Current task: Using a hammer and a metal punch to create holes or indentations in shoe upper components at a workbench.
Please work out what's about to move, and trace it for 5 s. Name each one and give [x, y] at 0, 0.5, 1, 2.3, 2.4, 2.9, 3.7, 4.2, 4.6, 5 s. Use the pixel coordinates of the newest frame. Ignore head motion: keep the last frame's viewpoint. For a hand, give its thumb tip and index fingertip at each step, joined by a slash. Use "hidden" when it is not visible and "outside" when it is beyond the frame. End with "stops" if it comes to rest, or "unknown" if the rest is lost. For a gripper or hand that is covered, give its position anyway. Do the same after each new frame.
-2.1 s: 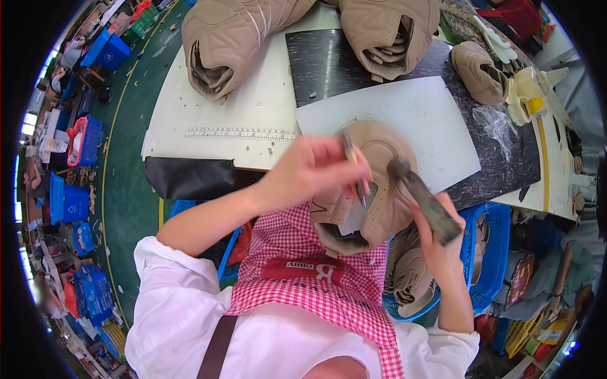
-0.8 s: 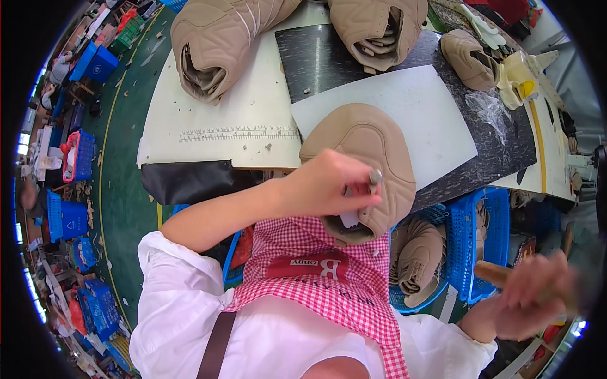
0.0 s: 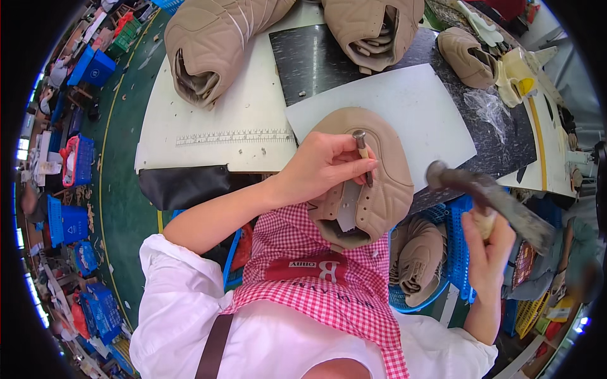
hammer with wooden handle: [487, 201] [492, 195] [384, 232] [560, 179] [560, 167] [528, 118] [500, 166] [435, 128] [403, 108] [450, 126]
metal hole punch: [364, 156] [362, 150] [380, 117] [492, 6] [492, 7] [492, 11] hidden hidden [319, 181] [349, 186]
tan shoe upper: [360, 174] [360, 174] [364, 181] [535, 123] [532, 116] [468, 59] stops
tan shoe upper: [467, 58] [467, 58] [467, 58] hidden hidden outside [476, 20] stops
tan shoe upper: [374, 27] [374, 27] [374, 27] [374, 27] [374, 27] [374, 27] [377, 14] [366, 193] [371, 182] [372, 182]
left hand: [371, 165]/[373, 165] [369, 154]/[368, 159] [387, 131]/[385, 130] [493, 7]/outside [493, 9]/[501, 2] [492, 29]/[495, 27] [339, 82]/[343, 75] [305, 245]/[308, 241] [333, 202]/[336, 201] [356, 196]/[358, 194]
right hand: [462, 218]/[475, 203] [471, 216]/[480, 199] [385, 243]/[401, 209] [548, 167]/[549, 163] [546, 156]/[547, 153] [514, 115]/[519, 112] [478, 150]/[481, 148] [419, 156]/[428, 153] [396, 125]/[409, 118] [440, 143]/[447, 129]

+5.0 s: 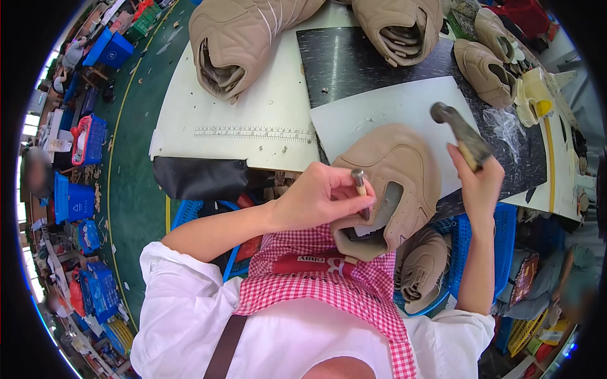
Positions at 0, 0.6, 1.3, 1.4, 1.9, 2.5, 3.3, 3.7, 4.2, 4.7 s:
hammer with wooden handle: [463, 138] [476, 233] [500, 226] [560, 290] [533, 214] [559, 280] [468, 153] [471, 170] [432, 114] [568, 270]
metal hole punch: [361, 191] [362, 178] [360, 171] [373, 174] [361, 159] [379, 154] [364, 188] [353, 178] [377, 188] [384, 195]
tan shoe upper: [387, 189] [387, 189] [387, 189] [387, 189] [387, 189] [387, 189] [387, 189] [387, 189] [374, 179] [379, 183]
left hand: [368, 202]/[369, 200] [368, 188]/[368, 190] [369, 178]/[369, 180] [378, 188]/[375, 183] [376, 167]/[376, 171] [386, 168]/[382, 163] [362, 201]/[364, 195] [363, 194]/[364, 190] [380, 199]/[377, 198] [384, 210]/[384, 205]
right hand: [451, 154]/[459, 141] [450, 257]/[459, 237] [485, 247]/[488, 241] [526, 288]/[531, 277] [529, 260]/[531, 244] [532, 283]/[549, 264] [454, 179]/[465, 167] [437, 198]/[453, 182] [411, 161]/[431, 143] [565, 277]/[562, 243]

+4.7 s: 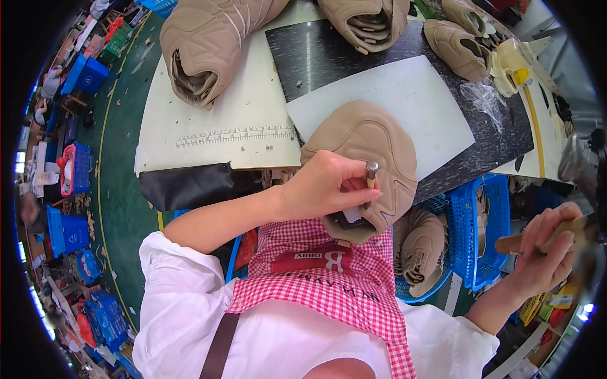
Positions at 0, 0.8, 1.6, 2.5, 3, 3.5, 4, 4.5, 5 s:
hammer with wooden handle: [569, 227] [535, 293] [498, 202] [451, 178] [504, 193] [501, 65] [398, 101] [397, 122] [525, 253]
metal hole punch: [371, 180] [390, 195] [364, 149] [360, 87] [357, 58] [371, 251] [326, 258] [340, 178] [376, 206]
tan shoe upper: [362, 169] [362, 169] [362, 169] [362, 169] [456, 145] [461, 46] stops
tan shoe upper: [366, 16] [366, 16] [366, 16] [366, 16] [366, 16] [379, 72] [368, 163] [372, 168] [372, 168]
left hand: [373, 194]/[372, 189] [379, 197]/[374, 192] [367, 157]/[369, 160] [378, 171]/[371, 161] [348, 68]/[347, 62] [353, 224]/[363, 209] [334, 265]/[334, 257] [348, 188]/[354, 187] [357, 204]/[357, 197]
right hand: [568, 235]/[559, 202] [513, 296]/[502, 287] [481, 220]/[489, 204] [442, 222]/[457, 203] [495, 168]/[505, 148] [494, 76]/[496, 75] [386, 135]/[391, 107] [402, 130]/[407, 102] [470, 225]/[467, 203]

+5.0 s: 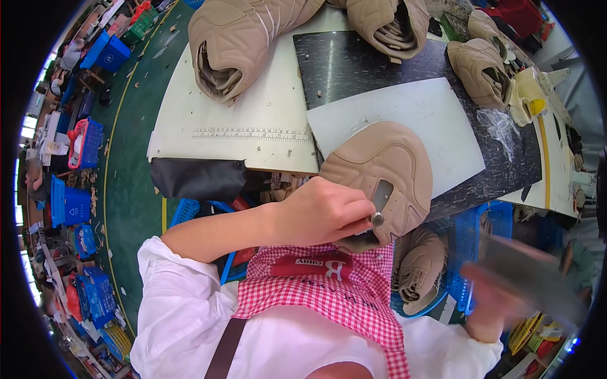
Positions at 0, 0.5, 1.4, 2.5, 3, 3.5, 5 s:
hammer with wooden handle: [517, 275] [433, 220] [469, 217] [413, 122] [407, 111] [560, 200] [533, 305]
metal hole punch: [376, 220] [359, 188] [382, 183] [371, 199] [361, 179] [371, 188] [391, 204]
tan shoe upper: [379, 182] [379, 182] [379, 182] [379, 182] [365, 180] stops
left hand: [358, 217]/[358, 210] [354, 200]/[352, 191] [362, 181]/[358, 173] [372, 213]/[372, 212] [369, 184]/[371, 187] [369, 201]/[364, 197] [380, 206]/[377, 198]
right hand: [466, 244]/[464, 223] [423, 243]/[425, 227] [463, 251]/[469, 228] [393, 172]/[411, 152] [394, 158]/[409, 136] [541, 205]/[537, 189] [495, 304]/[504, 283]

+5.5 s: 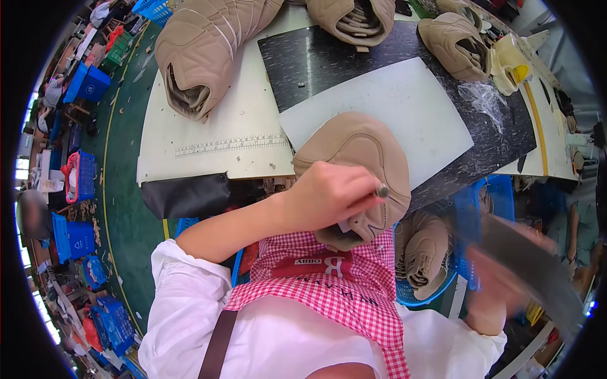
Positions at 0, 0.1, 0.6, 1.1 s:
hammer with wooden handle: [517, 261] [447, 194] [472, 212] [522, 181]
metal hole punch: [380, 191] [345, 156] [378, 165] [331, 39]
tan shoe upper: [354, 175] [354, 175] [354, 175] [470, 109]
left hand: [364, 190]/[358, 181] [354, 173]/[352, 169] [379, 173]/[373, 171] [316, 66]/[316, 59]
right hand: [477, 264]/[483, 253] [435, 215]/[442, 205] [443, 219]/[450, 216] [503, 149]/[509, 133]

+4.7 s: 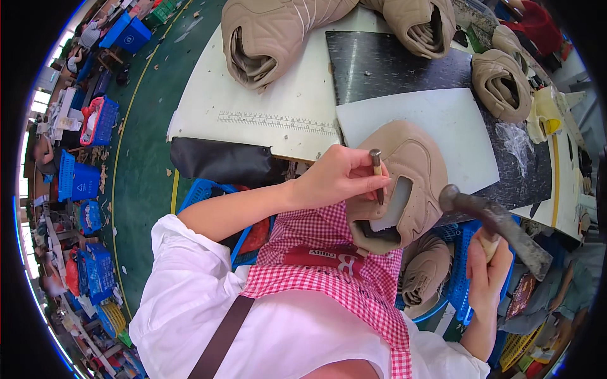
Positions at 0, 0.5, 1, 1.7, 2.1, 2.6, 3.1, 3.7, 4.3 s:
hammer with wooden handle: [491, 226] [504, 219] [545, 220] [467, 190] [453, 192] [481, 175] [480, 240] [558, 271] [541, 313]
metal hole punch: [377, 173] [380, 162] [384, 155] [397, 183] [404, 199] [399, 194] [394, 183] [405, 179] [416, 178]
left hand: [383, 196]/[378, 190] [387, 172]/[388, 172] [395, 163]/[395, 163] [397, 177]/[395, 168] [400, 216]/[400, 212] [397, 209]/[395, 202] [398, 196]/[399, 191] [405, 191]/[405, 188] [412, 191]/[411, 184]
right hand: [466, 247]/[471, 234] [487, 245]/[491, 234] [524, 259]/[517, 249] [488, 237]/[489, 219] [439, 204]/[445, 198] [467, 201]/[477, 190] [466, 255]/[475, 238] [531, 284]/[540, 268] [555, 317]/[540, 309]

